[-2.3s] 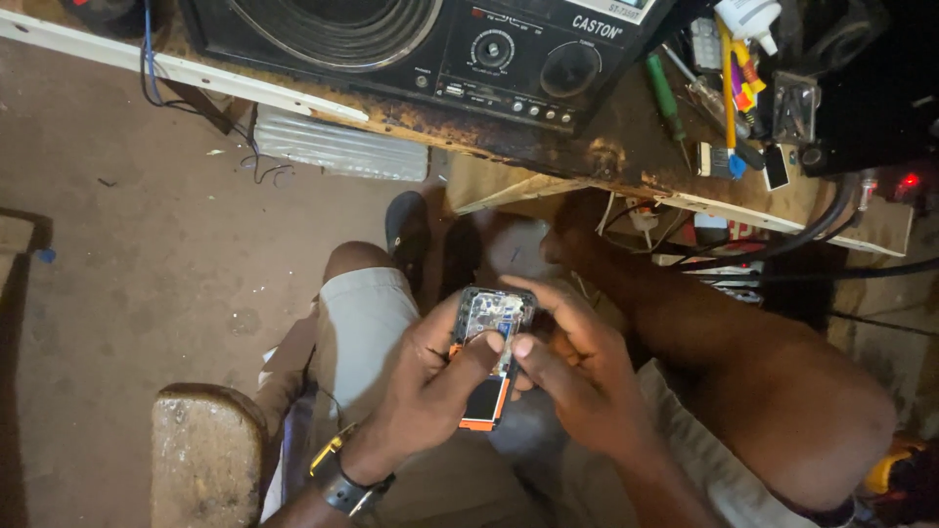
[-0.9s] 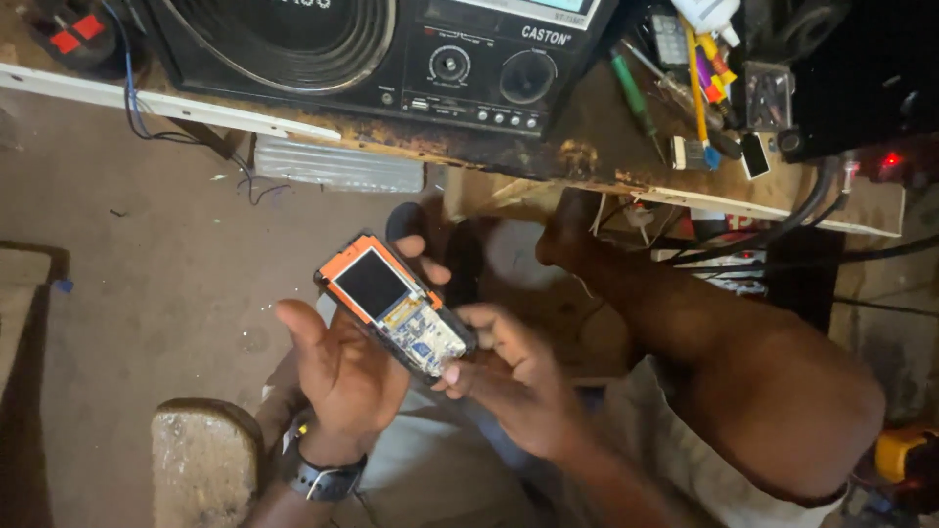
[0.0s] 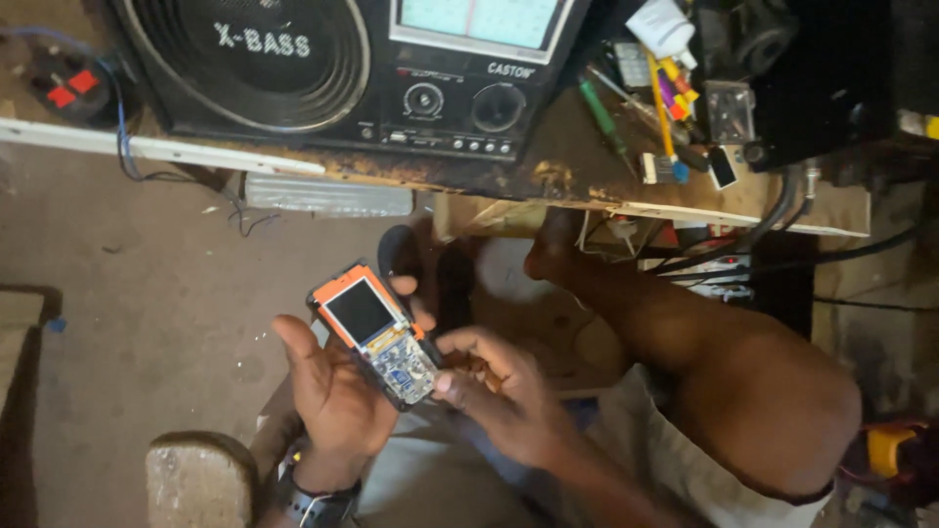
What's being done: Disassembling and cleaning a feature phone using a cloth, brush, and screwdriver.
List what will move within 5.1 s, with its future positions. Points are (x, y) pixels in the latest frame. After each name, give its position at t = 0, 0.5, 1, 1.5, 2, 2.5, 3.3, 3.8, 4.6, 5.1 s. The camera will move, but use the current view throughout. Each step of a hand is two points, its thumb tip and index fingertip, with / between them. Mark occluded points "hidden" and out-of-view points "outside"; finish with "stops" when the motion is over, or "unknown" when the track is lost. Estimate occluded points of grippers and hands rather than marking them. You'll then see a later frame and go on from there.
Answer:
orange-framed phone body: (376, 334) (391, 344) (399, 347) (408, 338) (424, 335) (437, 349) (901, 136) (908, 80) (924, 91) (924, 91)
dark blue front cover with keypad: hidden hidden hidden hidden hidden (797, 36) outside outside (652, 148) (467, 332)
yellow-handled brush: (660, 106) (660, 106) (660, 106) (660, 106) (660, 106) (660, 106) (660, 106) (660, 106) (660, 106) (618, 61)
left hand: (280, 325)/(380, 278) (293, 322)/(425, 292) (307, 312)/(433, 294) (329, 303)/(427, 299) (353, 300)/(438, 287) (366, 313)/(454, 301) outside/(881, 121) outside/(873, 46) (694, 124)/(678, 111) (425, 317)/(490, 277)
right hand: (439, 380)/(429, 359) (515, 312)/(506, 295) (637, 96)/(648, 79) (657, 70)/(664, 78) (697, 57)/(697, 35) (893, 63)/(916, 37) outside outside (703, 218)/(716, 182) (631, 107)/(635, 65)

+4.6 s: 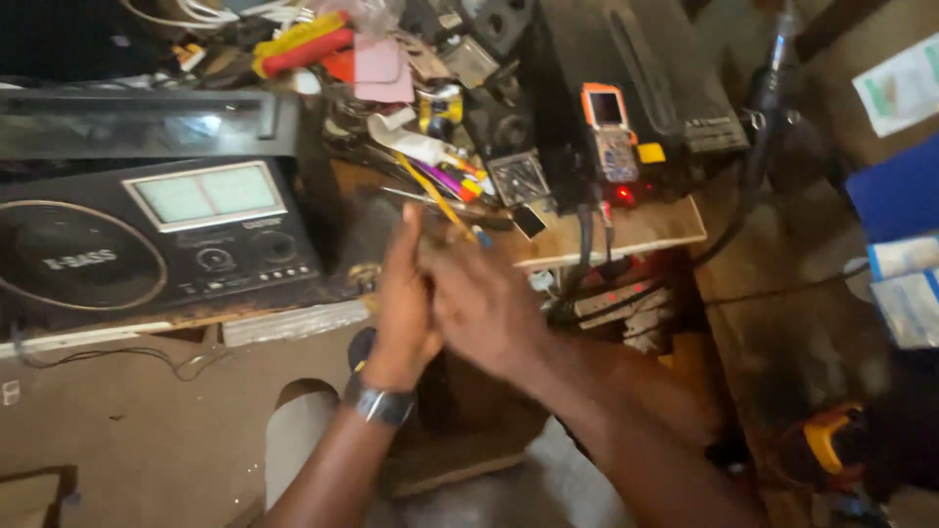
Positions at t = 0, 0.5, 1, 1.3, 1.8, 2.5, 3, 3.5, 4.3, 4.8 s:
dark blue front cover with keypad: (384, 242) (285, 428) (260, 449) (262, 450) (255, 446) (247, 449) (263, 460) (275, 447) (193, 429) (156, 433)
yellow-handled brush: (434, 195) (410, 169) (404, 269) (384, 367) (370, 394) (322, 402) (284, 402) (284, 436) (287, 447) (283, 466)
left hand: (414, 214)/(434, 200) (229, 425)/(313, 373) (219, 438)/(297, 423) (221, 437)/(290, 432) (217, 431)/(286, 438) (205, 437)/(280, 432) (227, 440)/(301, 461) (191, 443)/(304, 407) (155, 429)/(231, 386) (122, 435)/(190, 395)
right hand: (440, 284)/(421, 257) (434, 198)/(421, 168) (351, 354)/(421, 300) (416, 401)/(419, 394) (405, 432)/(410, 421) (356, 439)/(362, 438) (321, 446)/(326, 438) (336, 469)/(335, 461) (329, 482)/(335, 476) (315, 508)/(325, 506)

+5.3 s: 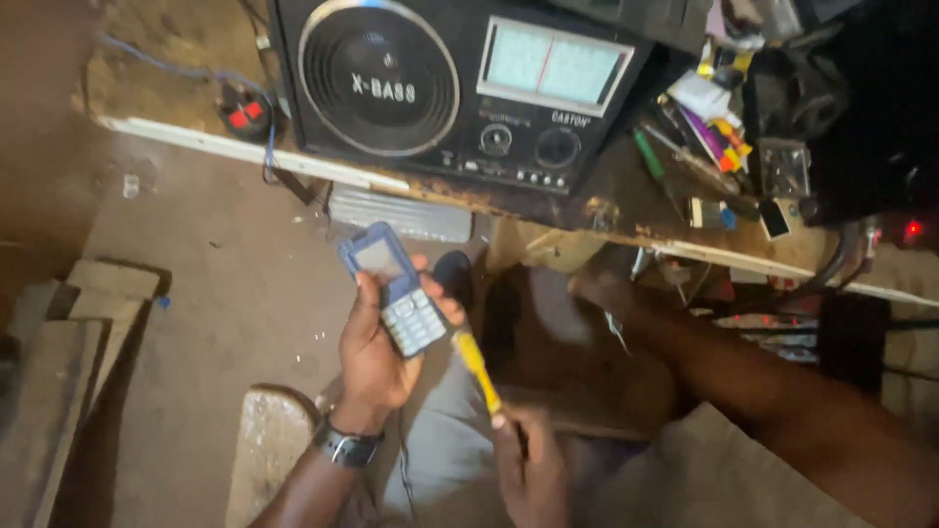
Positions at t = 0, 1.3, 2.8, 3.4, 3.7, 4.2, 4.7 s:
dark blue front cover with keypad: (392, 289) (444, 310) (476, 335) (484, 362) (536, 362) (514, 334) (520, 348)
yellow-handled brush: (478, 373) (475, 339) (711, 147) (712, 157) stops
left hand: (362, 277)/(423, 263) (401, 302)/(487, 294) (487, 322)/(501, 326) (492, 333)/(482, 356) (419, 319)/(512, 308) (419, 317)/(479, 289) (522, 367)/(520, 372)
right hand: (505, 426)/(501, 416) (499, 392)/(498, 384) (725, 185)/(719, 142) (468, 401)/(462, 414) (545, 378)/(546, 344) (491, 367)/(488, 381) (498, 389)/(488, 369)

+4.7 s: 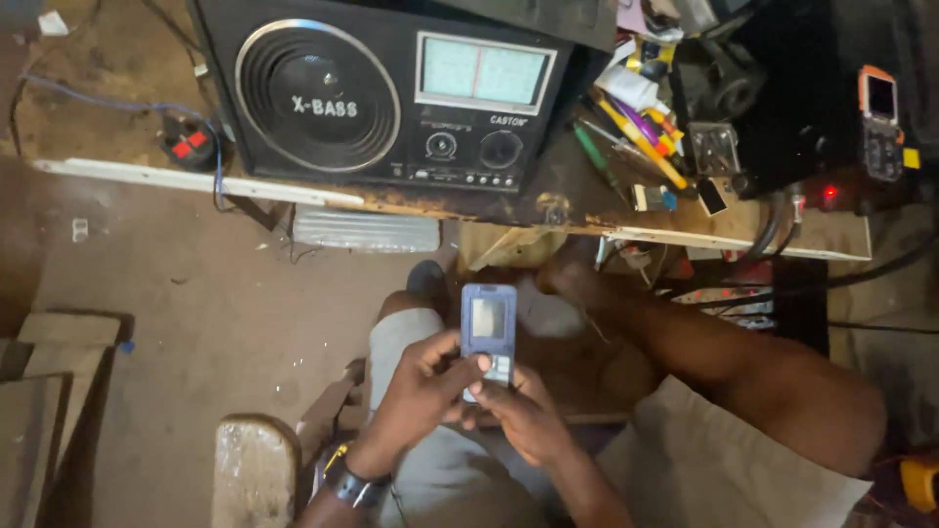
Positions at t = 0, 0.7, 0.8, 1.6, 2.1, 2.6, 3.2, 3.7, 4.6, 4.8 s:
orange-framed phone body: (880, 123) (880, 123) (880, 123) (880, 123) (676, 275) (482, 362) (472, 336) (464, 335) (470, 332) (459, 335)
dark blue front cover with keypad: (487, 342) (602, 305) (716, 303) (931, 192) (788, 315) (587, 367) (501, 323) (468, 330) (471, 329) (458, 332)
left hand: (489, 358)/(488, 365) (463, 342)/(482, 351) (452, 335)/(447, 379) (504, 348)/(527, 345) (507, 377)/(531, 338) (447, 386)/(498, 313) (461, 370)/(478, 330) (460, 360)/(475, 292) (452, 357)/(482, 292) (456, 332)/(481, 298)
right hand: (471, 385)/(461, 368) (592, 335)/(574, 317) (689, 334)/(670, 294) (889, 172)/(874, 177) (726, 343)/(733, 324) (583, 388)/(574, 367) (523, 377)/(523, 331) (480, 387)/(481, 328) (472, 385)/(487, 332) (469, 387)/(474, 335)

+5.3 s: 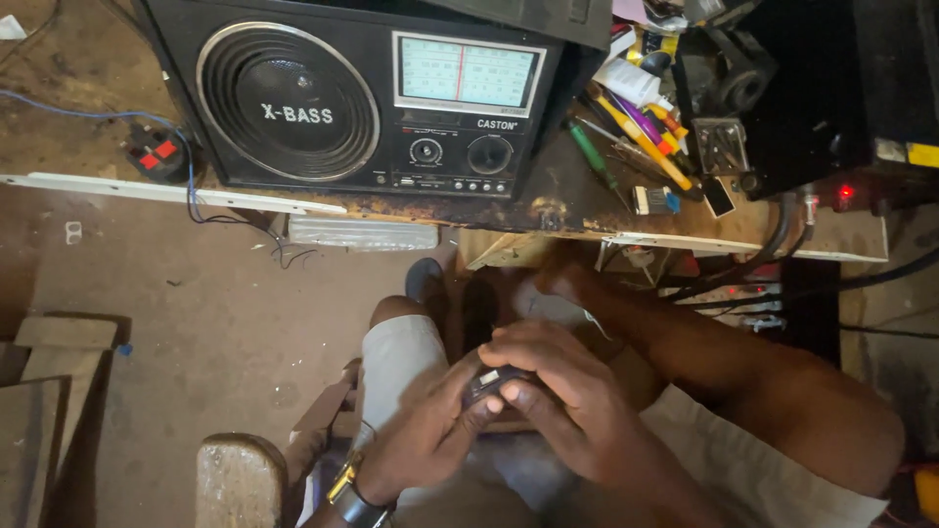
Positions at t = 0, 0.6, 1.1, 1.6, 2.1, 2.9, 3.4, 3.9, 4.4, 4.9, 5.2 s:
orange-framed phone body: (493, 386) (438, 369) (413, 361) (423, 353) (420, 341) (438, 351) (431, 344) (422, 340) stops
dark blue front cover with keypad: (493, 378) (438, 367) (413, 359) (423, 352) (420, 339) (438, 347) hidden hidden hidden hidden hidden
left hand: (495, 401)/(509, 343) (449, 361)/(463, 340) (422, 343)/(436, 330) (375, 321)/(446, 306) (374, 324)/(424, 297) (396, 353)/(414, 321) (395, 325)/(376, 315) (395, 325)/(421, 291) (423, 337)/(446, 309) (377, 325)/(451, 311) (373, 318)/(453, 310)
right hand: (515, 389)/(486, 352) (509, 367)/(498, 358) (463, 396)/(465, 399) (470, 381)/(463, 391) (437, 405)/(456, 390) (477, 376)/(487, 354) (465, 383)/(465, 368) (464, 380)/(448, 361) (455, 389)/(445, 351) (691, 204)/(664, 169) (676, 192)/(675, 191)

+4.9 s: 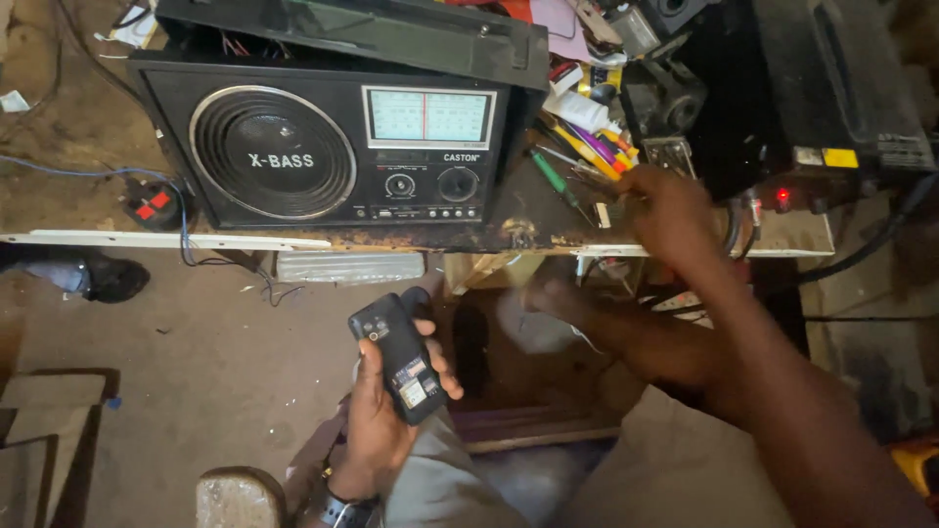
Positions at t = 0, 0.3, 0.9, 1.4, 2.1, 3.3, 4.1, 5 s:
orange-framed phone body: (398, 359) (400, 361) (411, 362) (409, 361) (421, 369) (426, 375) (431, 384) (435, 385)
green-handled screwdriver: (558, 182) (558, 182) (560, 162) (681, 170) (617, 183) (610, 186) (490, 332) (459, 353)
left hand: (361, 346)/(431, 328) (358, 340)/(433, 327) (368, 345)/(445, 333) (355, 340)/(446, 335) (378, 339)/(455, 324) (389, 344)/(446, 314) (389, 343)/(446, 307) (398, 345)/(444, 306)
right hand: (645, 215)/(619, 186) (632, 205)/(632, 205) (582, 188)/(575, 164) (644, 184)/(660, 176) (598, 184)/(611, 175) (599, 189)/(614, 175) (502, 349)/(517, 326) (495, 378)/(490, 373)

